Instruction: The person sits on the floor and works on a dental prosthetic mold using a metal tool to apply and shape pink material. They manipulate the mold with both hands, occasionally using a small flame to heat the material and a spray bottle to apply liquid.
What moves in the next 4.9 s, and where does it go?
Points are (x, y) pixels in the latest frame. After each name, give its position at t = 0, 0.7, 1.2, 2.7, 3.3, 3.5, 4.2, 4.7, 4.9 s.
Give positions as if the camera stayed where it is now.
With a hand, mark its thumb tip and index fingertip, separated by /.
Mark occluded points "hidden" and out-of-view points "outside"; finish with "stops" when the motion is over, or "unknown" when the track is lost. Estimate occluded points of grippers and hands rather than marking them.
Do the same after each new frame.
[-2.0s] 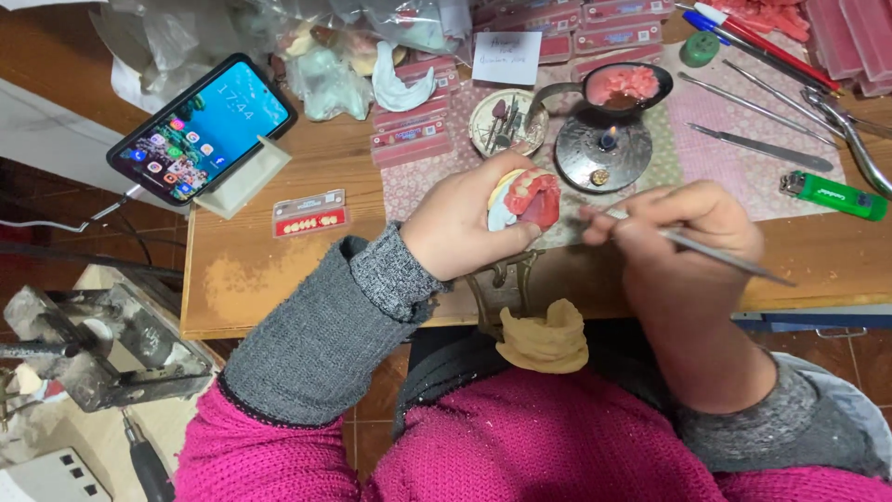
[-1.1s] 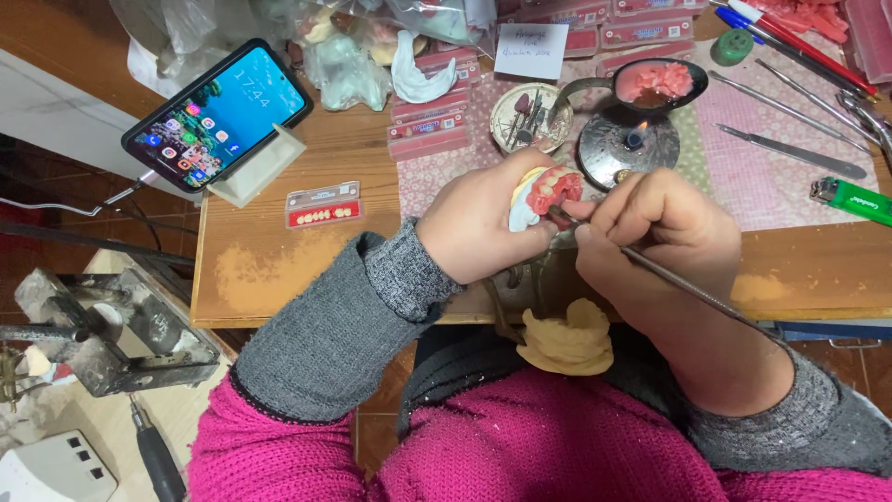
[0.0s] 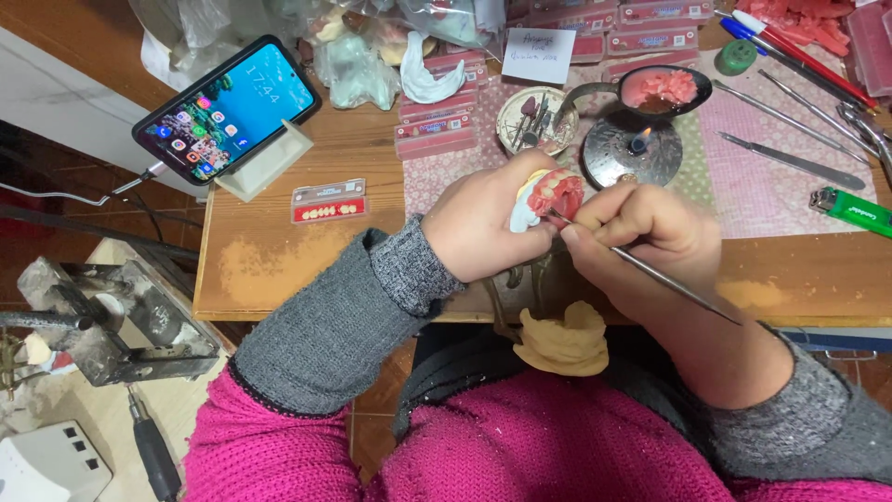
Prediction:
brass articulator with dental casts and pink wax denture: (548, 262) (546, 264) (548, 265) (549, 264) (533, 275) (535, 261) (540, 264) (534, 267) (532, 266)
metal wax spatula: (644, 268) (625, 283) (632, 272) (632, 268) (564, 276) (842, 82) (745, 236) (591, 272) (591, 277)
left hand: (556, 233)/(556, 173) (555, 235)/(556, 170) (556, 237)/(560, 168) (552, 240)/(556, 173) (552, 244)/(549, 159) (543, 237)/(540, 169) (547, 244)/(547, 173) (545, 253)/(548, 167) (551, 249)/(546, 167)
right hand: (567, 234)/(610, 251) (564, 252)/(605, 260) (572, 239)/(614, 247) (566, 237)/(611, 248) (522, 248)/(516, 236) (701, 69)/(772, 78) (663, 168)/(726, 188) (553, 247)/(565, 244) (558, 251)/(567, 249)

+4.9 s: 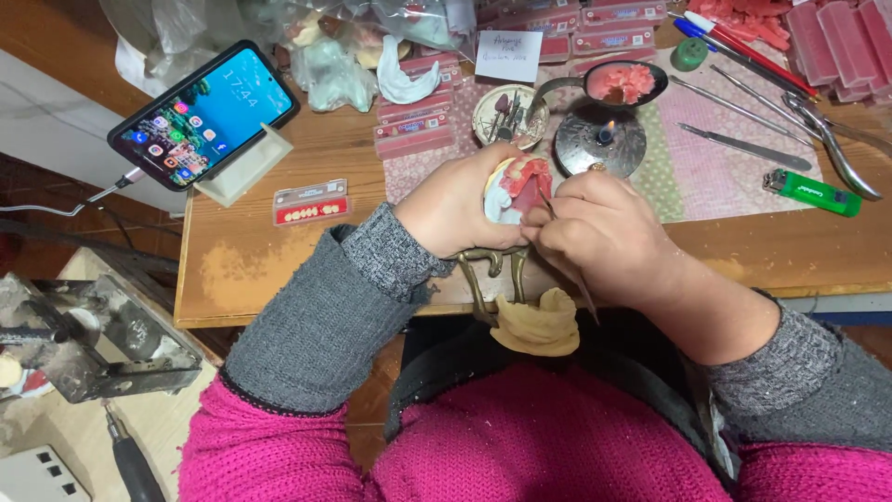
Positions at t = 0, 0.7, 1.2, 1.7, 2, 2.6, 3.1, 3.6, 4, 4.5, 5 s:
metal wax spatula: (571, 261) (746, 109) (628, 221) (604, 254) (602, 252) (610, 234) (610, 235) (591, 248) (608, 239) (600, 238) (593, 257)
left hand: (533, 239)/(525, 161) (530, 245)/(529, 168) (527, 245)/(535, 169) (523, 244)/(537, 178) (522, 247)/(535, 182) (522, 246)/(531, 174) (521, 246)/(531, 172) (521, 244)/(528, 172) stops
right hand: (540, 238)/(547, 235) (713, 60)/(738, 51) (589, 211)/(595, 210) (549, 226)/(586, 239) (549, 225)/(585, 241) (553, 209)/(594, 231) (554, 212)/(595, 229) (538, 219)/(581, 238) (549, 220)/(587, 226) (543, 219)/(583, 230) (535, 238)/(577, 253)

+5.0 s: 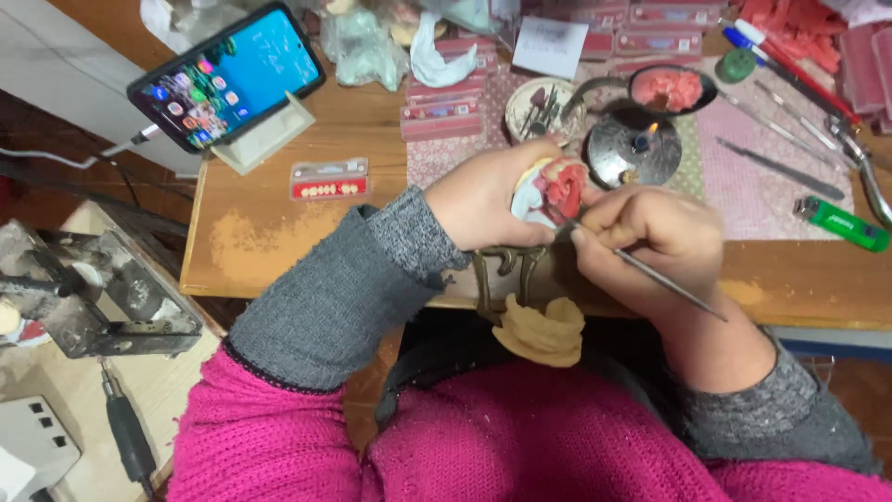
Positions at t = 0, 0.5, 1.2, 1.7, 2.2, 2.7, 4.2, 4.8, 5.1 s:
brass articulator with dental casts and pink wax denture: (530, 255) (529, 260) (532, 254) (533, 240) (471, 163) (421, 110) (512, 288) (497, 300) (515, 276)
metal wax spatula: (637, 264) (626, 259) (720, 261) (629, 291) (545, 308) (468, 323) (662, 230) (618, 233) (703, 264)
left hand: (550, 242)/(566, 171) (545, 246)/(563, 171) (546, 236)/(559, 160) (547, 228)/(560, 145) (488, 134)/(464, 61) (414, 66)/(392, 23) (545, 283)/(580, 222) (525, 303)/(563, 256) (544, 263)/(568, 186)
right hand: (576, 238)/(620, 258) (573, 225)/(614, 244) (656, 216)/(661, 213) (614, 292)/(621, 292) unknown

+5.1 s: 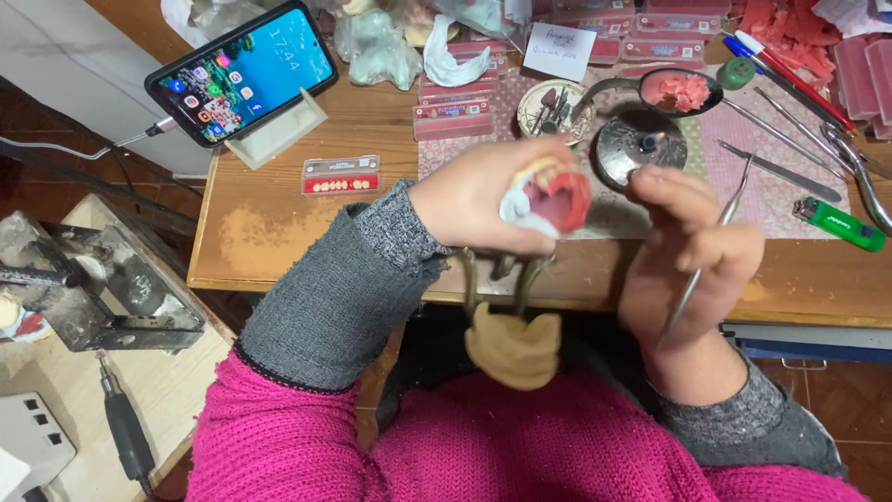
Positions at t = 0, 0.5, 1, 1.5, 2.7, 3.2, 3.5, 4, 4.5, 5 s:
brass articulator with dental casts and pink wax denture: (519, 265) (547, 237) (562, 263) (576, 277) (590, 262) (587, 264) (586, 263) (589, 266) (598, 266) (626, 278)
metal wax spatula: (708, 248) (640, 254) (628, 246) (631, 246) (645, 244) (643, 245) (641, 247) (643, 248) (647, 244) (684, 288)
left hand: (548, 252)/(571, 175) (565, 224)/(578, 138) (565, 223)/(593, 193) (564, 231)/(584, 202) (570, 268)/(590, 195) (569, 268)/(589, 198) (558, 262)/(585, 199) (568, 266)/(587, 200) (560, 270)/(594, 197) (548, 282)/(626, 206)
right hand: (607, 286)/(679, 243) (541, 297)/(613, 266) (549, 326)/(614, 233) (548, 325)/(590, 207) (558, 298)/(608, 198) (555, 297)/(606, 200) (557, 302)/(600, 203) (555, 299)/(606, 201) (562, 313)/(609, 202) (626, 321)/(607, 197)

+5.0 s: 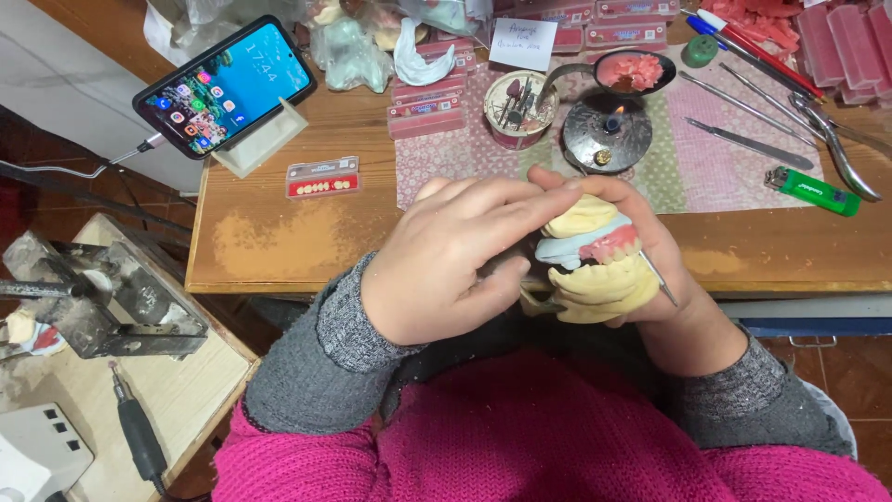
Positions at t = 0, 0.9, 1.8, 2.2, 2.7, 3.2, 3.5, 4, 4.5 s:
brass articulator with dental casts and pink wax denture: (588, 258) (536, 245) (543, 259) (476, 206) (446, 151) (445, 147) (450, 149) (442, 142) (446, 138)
metal wax spatula: (648, 265) (646, 275) (816, 185) (714, 157) (684, 160) (693, 164) (698, 167) (707, 171) (707, 171)
left hand: (514, 267)/(575, 187) (510, 217)/(449, 153) (504, 323)/(502, 273) (467, 293)/(457, 235) (462, 236)/(453, 187) (468, 225)/(453, 179) (471, 227)/(461, 183) (463, 222)/(450, 174) (472, 221)/(460, 178)
right hand: (592, 300)/(573, 184) (599, 311)/(607, 191) (788, 235)/(841, 80) (734, 186)/(736, 174) (702, 170)/(694, 150) (599, 193)/(652, 90) (603, 185)/(655, 102) (772, 201)/(850, 162) (827, 214)/(850, 185)

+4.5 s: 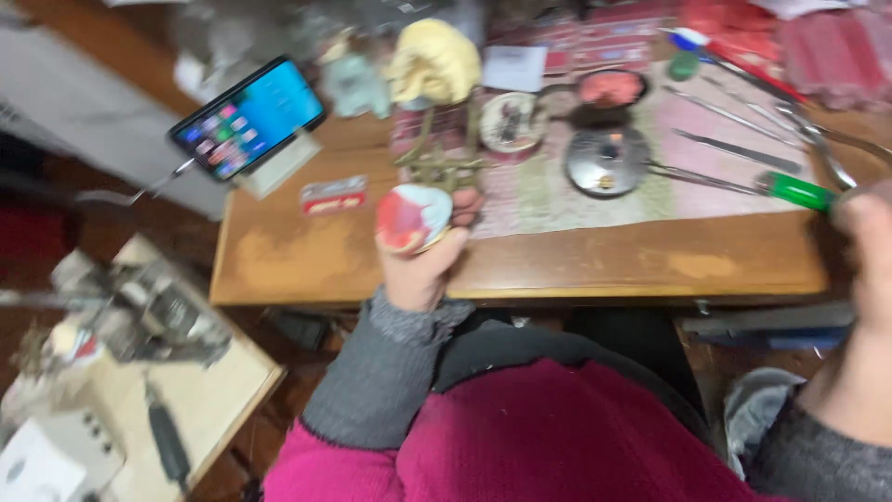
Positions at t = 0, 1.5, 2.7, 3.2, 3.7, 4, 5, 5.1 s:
brass articulator with dental casts and pink wax denture: (435, 156) (437, 162) (432, 163) (416, 165) (419, 166) stops
translucent plastic spray bottle: hidden (491, 254) outside hidden hidden hidden hidden hidden
flat steel scalpel: (742, 151) (742, 151) (742, 151) (717, 151) (595, 195) (491, 232) (485, 233) (483, 231)
left hand: (462, 233)/(450, 193) (467, 235)/(460, 193) (462, 248)/(422, 185) (460, 241)/(426, 198) (473, 241)/(437, 201) (477, 240)/(439, 197) stops
right hand: (814, 217)/(837, 188) (476, 296)/(500, 233) outside (730, 162)/(722, 138) unknown

